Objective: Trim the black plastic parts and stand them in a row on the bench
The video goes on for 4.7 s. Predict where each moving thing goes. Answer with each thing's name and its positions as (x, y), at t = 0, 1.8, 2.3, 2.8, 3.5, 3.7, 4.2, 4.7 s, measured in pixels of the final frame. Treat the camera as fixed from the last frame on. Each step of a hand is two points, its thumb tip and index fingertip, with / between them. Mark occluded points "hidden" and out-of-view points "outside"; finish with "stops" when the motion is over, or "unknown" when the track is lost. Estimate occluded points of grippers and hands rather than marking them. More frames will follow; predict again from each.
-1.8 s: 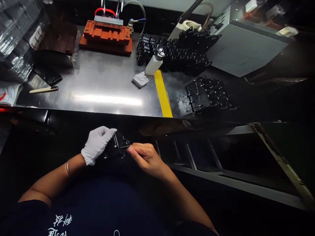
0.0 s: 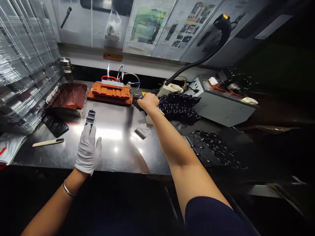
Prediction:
black plastic housing: (90, 122) (87, 129) stops
black plastic housing: (137, 101) (120, 167) (115, 147) (116, 150) (117, 153) stops
slim trimming knife: hidden hidden hidden (142, 145) (158, 155) (166, 160) (155, 169) hidden
folded gray-white wiping pad: (143, 132) (162, 112) (161, 111) (128, 158) (128, 156) (140, 147) (137, 158) (134, 142)
left hand: (102, 140)/(97, 127) (121, 164)/(123, 156) (132, 168)/(128, 165) unknown
right hand: (139, 100)/(144, 101) (161, 117)/(167, 109) (160, 115)/(165, 108) (135, 139)/(132, 134) (130, 164)/(134, 150) (152, 152)/(143, 140) (133, 164)/(138, 150) (130, 147)/(130, 137)

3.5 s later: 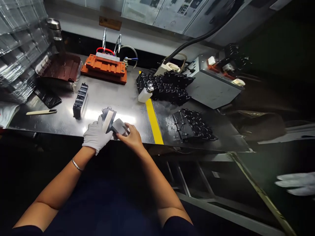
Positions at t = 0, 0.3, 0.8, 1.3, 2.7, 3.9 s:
black plastic housing: (108, 121) (108, 121) (109, 120) (110, 121) (107, 140) (102, 156)
slim trimming knife: (146, 126) (151, 129) (141, 137) hidden (138, 118) (130, 138)
folded gray-white wiping pad: (120, 127) (130, 120) (127, 129) (126, 115) (134, 116) (129, 118)
left hand: (112, 130)/(100, 115) (112, 130)/(101, 116) (113, 130)/(101, 116) (113, 131)/(104, 117) (108, 140)/(109, 135) (105, 156)/(111, 158)
right hand: (120, 133)/(125, 122) (140, 123)/(134, 114) (123, 133)/(129, 123) (121, 119)/(123, 111) (131, 119)/(136, 111) (115, 134)/(118, 138)

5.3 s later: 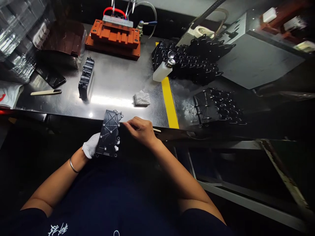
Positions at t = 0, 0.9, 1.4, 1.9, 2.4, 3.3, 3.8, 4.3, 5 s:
black plastic housing: (110, 133) (111, 133) (114, 132) (108, 138) (108, 147) (97, 125) (86, 139) (98, 129) (119, 146)
slim trimming knife: (140, 127) (139, 138) (150, 143) (135, 149) (125, 148) (132, 140) (132, 140) (136, 143) (143, 140)
left hand: (112, 134)/(118, 134) (113, 135)/(118, 136) (99, 131)/(103, 132) (106, 139)/(104, 134) (103, 149)/(105, 137) (115, 127)/(103, 115) (107, 135)/(96, 118) (115, 138)/(110, 124) (127, 148)/(124, 132)
right hand: (124, 124)/(126, 128) (124, 129)/(124, 134) (136, 141)/(133, 133) (132, 152)/(129, 145) (122, 151)/(120, 148) (128, 141)/(127, 136) (129, 141)/(125, 141) (134, 142)/(132, 139) (137, 138)/(134, 137)

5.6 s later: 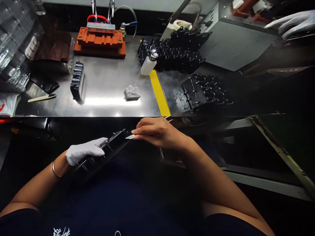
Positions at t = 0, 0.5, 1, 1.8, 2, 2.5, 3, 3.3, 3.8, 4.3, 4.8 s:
black plastic housing: (102, 155) (108, 148) (111, 145) (115, 141) (115, 142) (113, 145) (113, 151) (112, 150) (112, 150) (110, 152) (115, 146)
slim trimming knife: (147, 129) (131, 124) (134, 128) (145, 139) (142, 140) (139, 142) (138, 152) (138, 146) (138, 144) (136, 144) (135, 146)
left hand: (106, 153)/(115, 147) (114, 150)/(116, 139) (114, 144)/(112, 134) (113, 152)/(107, 133) (114, 153)/(107, 133) (108, 149)/(107, 138) (108, 154)/(110, 141) (109, 154)/(114, 142) (111, 152)/(114, 142) (112, 151)/(116, 142) (109, 151)/(114, 136)
right hand: (135, 137)/(132, 135) (129, 125)/(125, 127) (130, 132)/(127, 133) (124, 147)/(138, 148) (124, 150)/(137, 149) (131, 140)/(131, 146) (131, 156)/(140, 157) (126, 165)/(135, 150) (125, 159)/(137, 152) (125, 157)/(134, 149) (125, 155)/(126, 151)

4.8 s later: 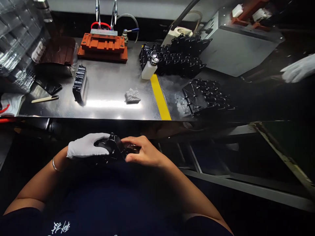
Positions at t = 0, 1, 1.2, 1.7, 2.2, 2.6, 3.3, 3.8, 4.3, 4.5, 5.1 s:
black plastic housing: (113, 148) (102, 139) (103, 139) (108, 146) (105, 142) (104, 142) (107, 143) (116, 142) (105, 140) (109, 142) (104, 144)
slim trimming knife: (133, 148) (122, 150) (132, 136) (134, 134) (130, 142) (126, 161) (129, 151) (152, 141) (137, 145) (136, 147) (124, 157)
left hand: (107, 152)/(113, 138) (103, 139)/(108, 133) (104, 140)/(109, 136) (107, 146)/(111, 143) (106, 144)/(110, 142) (105, 154)/(110, 136) (107, 144)/(110, 141) (107, 151)/(112, 155) (109, 140)/(111, 137) (110, 143)/(109, 142) (107, 155)/(112, 147)
right hand: (123, 157)/(125, 153) (123, 147)/(118, 153) (131, 138)/(122, 137) (128, 135)/(126, 133) (125, 141)/(122, 139) (123, 174)/(127, 166) (125, 157)/(130, 158) (134, 145)/(133, 133) (126, 139)/(125, 144) (128, 140)/(127, 145) (117, 170)/(125, 160)

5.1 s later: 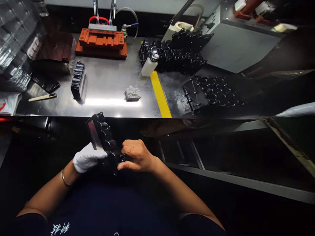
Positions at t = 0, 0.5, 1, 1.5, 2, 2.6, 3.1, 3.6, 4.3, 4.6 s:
black plastic housing: (104, 143) (105, 142) (107, 147) (104, 139) (106, 143) (106, 141) (103, 138) (105, 146) (105, 145) (89, 132)
slim trimming knife: (125, 155) (128, 145) (138, 135) (135, 140) (129, 145) (127, 141) (126, 143) (135, 134) (132, 130) (122, 143)
left hand: (108, 154)/(112, 146) (107, 145)/(110, 143) (104, 144)/(109, 142) (101, 142)/(102, 139) (107, 144)/(105, 144) (101, 142)/(103, 138) (102, 142)/(106, 139) (109, 148)/(109, 146) (104, 144)/(104, 141) (100, 139)/(97, 128)
right hand: (118, 169)/(126, 158) (122, 149)/(125, 148) (123, 143)/(128, 146) (132, 140)/(129, 152) (132, 134)/(125, 141) (128, 138)/(120, 140) (124, 144)/(118, 143) (132, 132)/(125, 134) (129, 131)/(122, 132) (123, 142)/(117, 147)

